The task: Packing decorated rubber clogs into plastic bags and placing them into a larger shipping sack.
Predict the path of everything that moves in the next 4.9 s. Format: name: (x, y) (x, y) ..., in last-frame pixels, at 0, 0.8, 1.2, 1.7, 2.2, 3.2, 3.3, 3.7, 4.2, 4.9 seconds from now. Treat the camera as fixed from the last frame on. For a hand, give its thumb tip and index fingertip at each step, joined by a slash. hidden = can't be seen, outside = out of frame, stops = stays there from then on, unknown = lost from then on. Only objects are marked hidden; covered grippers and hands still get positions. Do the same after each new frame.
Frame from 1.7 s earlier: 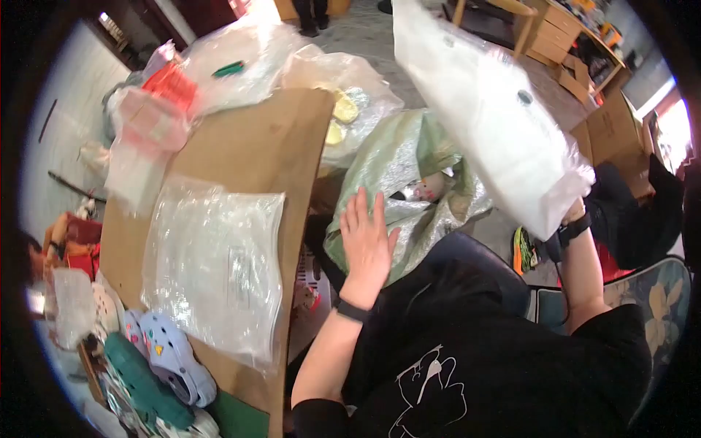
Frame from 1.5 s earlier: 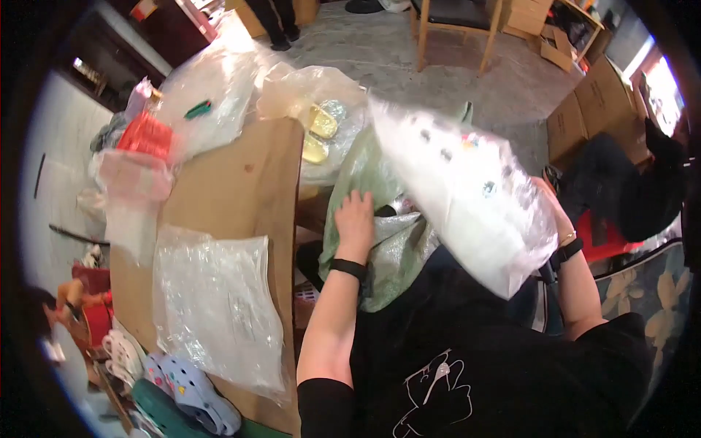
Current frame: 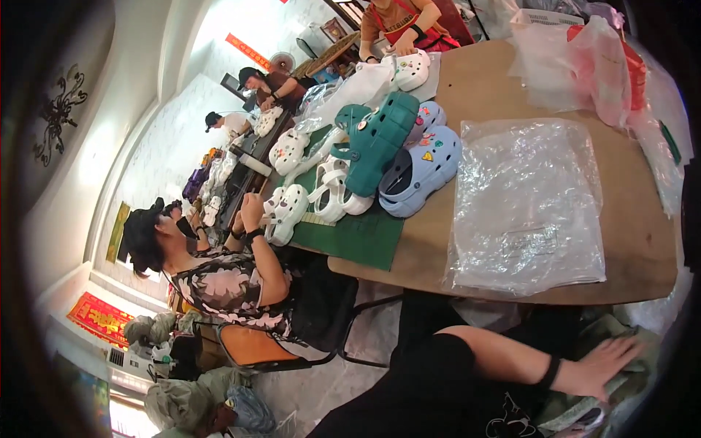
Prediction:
green woven sack: (602, 378) (590, 373) (590, 376) (590, 393) (596, 382) hidden hidden hidden hidden hidden
pair of teal clogs: (376, 137) (376, 137) (376, 137) (376, 137) (376, 137) (370, 124) (376, 99) (374, 102) (375, 107) (454, 135)
left hand: (597, 398)/(641, 337) (539, 409)/(577, 361) (569, 381)/(587, 366) (586, 369)/(601, 356) (488, 348)/(513, 342) (333, 117)/(335, 111) (342, 108)/(345, 99) (362, 115)/(357, 122) (363, 115)/(355, 117) (410, 99)/(412, 93)
right hand: (598, 310)/(598, 301) (571, 366)/(574, 358) (569, 383)/(572, 377) (579, 391)/(582, 387) (575, 433)/(579, 424) (469, 287)/(469, 270) (472, 289)/(472, 273) (515, 305)/(512, 295) (513, 279)/(506, 277) (559, 218)/(585, 175)

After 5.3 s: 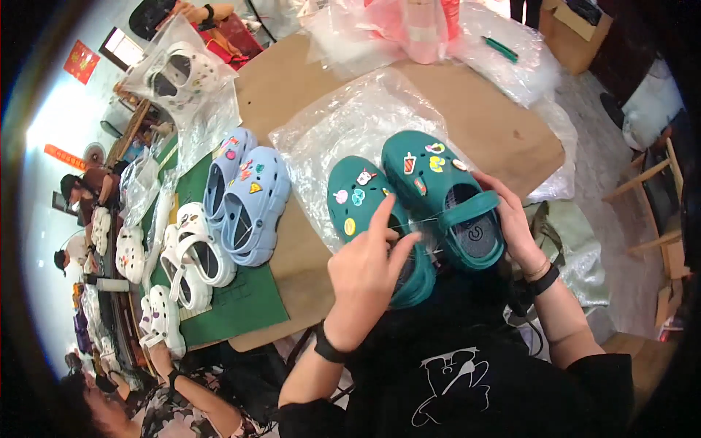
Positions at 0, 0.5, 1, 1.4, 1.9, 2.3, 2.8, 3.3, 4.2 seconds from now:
pair of teal clogs: (411, 214) (411, 215) (404, 205) (400, 210) (446, 174) (519, 145) (530, 158) stops
clear plastic bag: (350, 137) (350, 137) (350, 137) (350, 137) (350, 137) (350, 137) (350, 137) (380, 179) (386, 181)
left hand: (401, 235)/(393, 207) (377, 266)/(352, 235) (407, 281)/(369, 241) (390, 293)/(350, 237) (369, 267)/(359, 233) (370, 255)/(363, 240) (348, 248)/(344, 239) (341, 228)/(343, 220) (397, 247)/(395, 234)
right hand: (490, 191)/(475, 175) (482, 206)/(475, 175) (470, 235)/(455, 186) (402, 241)/(417, 195) (408, 209)/(421, 194) (521, 148)/(526, 139) (522, 163)/(540, 154) (431, 278)/(406, 258) (441, 205)/(427, 202)

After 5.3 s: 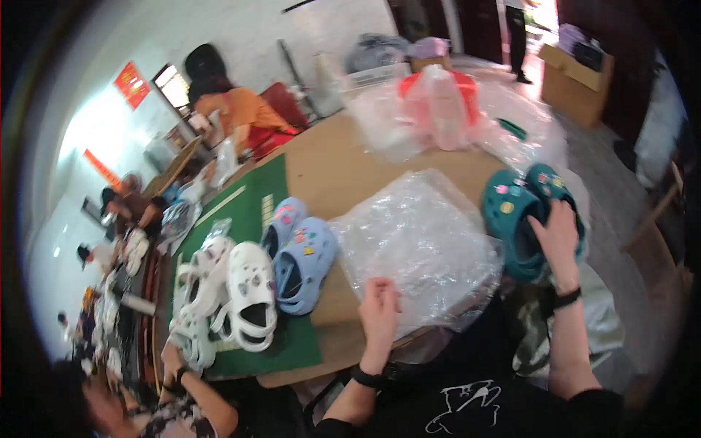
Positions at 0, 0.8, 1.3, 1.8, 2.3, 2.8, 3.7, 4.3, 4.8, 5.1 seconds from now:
green woven sack: (580, 323) (580, 323) (580, 323) (580, 323) (572, 322) (562, 322) (603, 313) (615, 302) (610, 289) (573, 310)
pair of teal clogs: (531, 219) (521, 323) (457, 305) (467, 252) (615, 261) (582, 414) (563, 299) (593, 300) hidden hidden
clear plastic bag: (416, 250) (405, 242) (394, 240) (457, 228) (587, 256) (569, 414) (536, 327) (564, 328) hidden hidden
left hand: (389, 285)/(391, 283) (402, 284)/(401, 280) (422, 321)/(428, 311) (485, 397)/(498, 371) (492, 347)/(499, 346) (543, 303)/(552, 274) (584, 265)/(585, 266) (575, 296)/(579, 292) (574, 235)/(573, 241) (581, 241)/(580, 233)
right hand: (535, 220)/(553, 203) (552, 313)/(544, 288) (478, 306)/(476, 285) (478, 268)/(470, 245) (578, 305)/(575, 288) (563, 425)/(568, 410) (587, 281)/(592, 279) (573, 258)/(579, 251) (591, 342)/(587, 337) (600, 352)/(602, 355)

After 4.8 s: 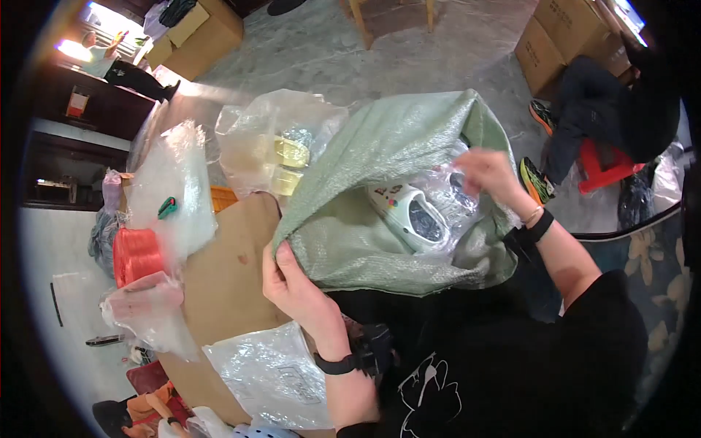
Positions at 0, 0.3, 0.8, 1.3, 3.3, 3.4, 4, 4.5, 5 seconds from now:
green woven sack: (394, 197) (411, 192) (403, 204) (397, 234) (390, 261) stops
pair of white clogs with charms: outside outside outside outside (288, 409) (291, 409) (290, 410) (285, 393) (255, 364)
left hand: (281, 242)/(293, 232) (293, 233)/(285, 217) (284, 227)/(269, 215) (236, 416)/(226, 413) (302, 418)/(285, 420) (304, 410)/(285, 415) (335, 415)/(313, 417) (320, 398)/(301, 403) (326, 392)/(309, 393)
right hand: (464, 172)/(456, 171) (484, 131)/(489, 128) (458, 158)/(445, 154) (389, 198)/(378, 195) (321, 373)/(305, 374) (323, 374)/(305, 376) (363, 404)/(342, 406) (305, 400)/(297, 377) (268, 353)/(262, 334)

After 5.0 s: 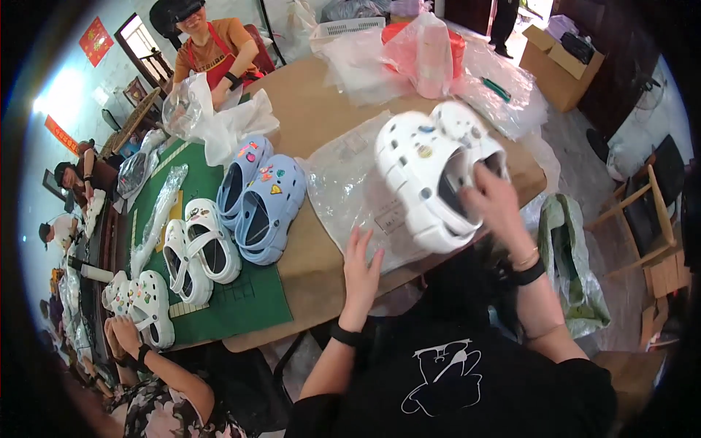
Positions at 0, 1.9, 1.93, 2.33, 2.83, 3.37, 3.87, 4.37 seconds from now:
pair of white clogs with charms: (440, 175) (501, 166) (502, 166) (538, 204) (449, 246) (439, 231) (440, 212) (457, 209)
frosted plastic bag: (361, 197) (397, 183) (398, 184) (398, 184) (386, 173) (380, 173) (379, 149) (408, 115)
left hand: (380, 249)/(367, 231) (389, 220)/(391, 210) (391, 220)/(393, 209) (392, 217)/(392, 208) (384, 227)/(385, 214) (397, 231)/(400, 216) (430, 248)/(426, 226) (466, 267)/(487, 255)
right hand: (467, 189)/(478, 184) (510, 163)/(526, 161) (505, 164)/(523, 162) (563, 214)/(571, 189) (484, 251)/(478, 226) (461, 246)/(474, 225) (467, 228)/(466, 207) unknown

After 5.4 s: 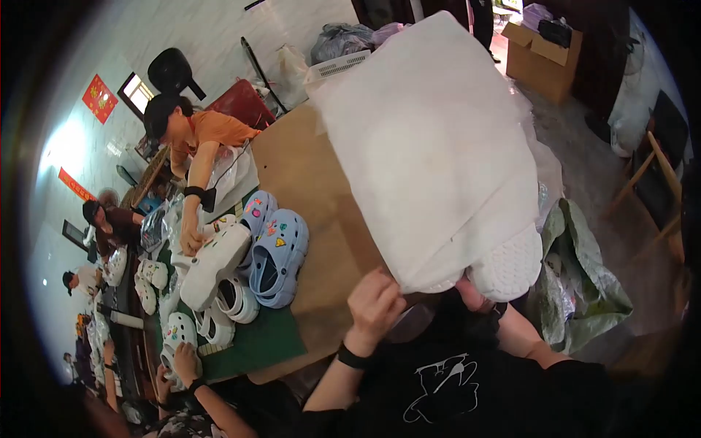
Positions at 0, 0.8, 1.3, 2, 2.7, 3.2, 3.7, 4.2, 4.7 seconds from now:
green woven sack: (578, 279) (578, 279) (578, 279) (578, 279) (578, 279) (578, 279) (578, 279) (578, 279) (587, 263)
pair of white clogs with charms: (471, 224) (397, 207) (395, 219) (395, 219) (395, 219) (391, 226) (397, 219) (633, 306) (557, 260)
frosted plastic bag: (427, 153) (394, 212) (399, 223) (402, 227) (401, 229) (396, 224) (398, 224) (615, 308) (550, 265)
left hand: (398, 289)/(394, 283) (391, 307)/(385, 300) (379, 305)/(373, 297) (485, 254)/(487, 240) (458, 266)/(460, 259) (391, 304)/(384, 294) (386, 279)/(361, 253) (555, 275)/(567, 251) (516, 294)/(524, 294)
right hand: (443, 238)/(433, 221) (409, 223)/(417, 199) (486, 231)/(484, 232) (494, 220)/(494, 231) (498, 220)/(499, 229) (486, 221)/(487, 226) (444, 231)/(448, 196) (644, 359)/(640, 342) (578, 285)/(577, 278)

